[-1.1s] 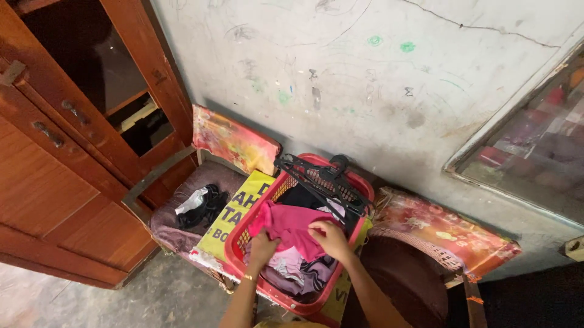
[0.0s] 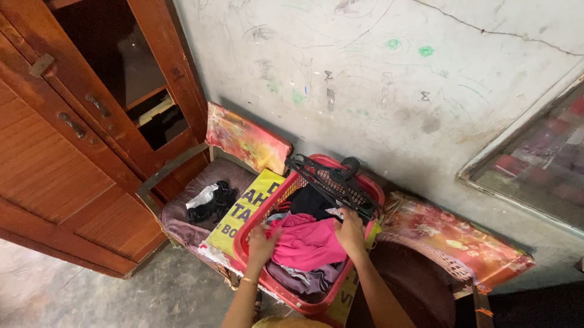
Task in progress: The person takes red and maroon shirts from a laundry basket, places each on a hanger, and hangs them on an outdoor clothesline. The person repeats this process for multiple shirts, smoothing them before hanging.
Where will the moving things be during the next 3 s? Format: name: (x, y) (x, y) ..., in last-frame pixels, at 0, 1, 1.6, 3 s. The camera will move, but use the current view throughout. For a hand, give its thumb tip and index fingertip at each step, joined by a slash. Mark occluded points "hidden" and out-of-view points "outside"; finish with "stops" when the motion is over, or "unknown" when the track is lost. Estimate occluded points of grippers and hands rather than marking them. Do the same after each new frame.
left hand: (281, 230)/(270, 229) (295, 230)/(288, 232) (293, 230)/(295, 234) (290, 210)/(297, 201)
right hand: (332, 218)/(335, 213) (301, 217)/(299, 213) (325, 201)/(323, 207) (316, 210)/(314, 200)

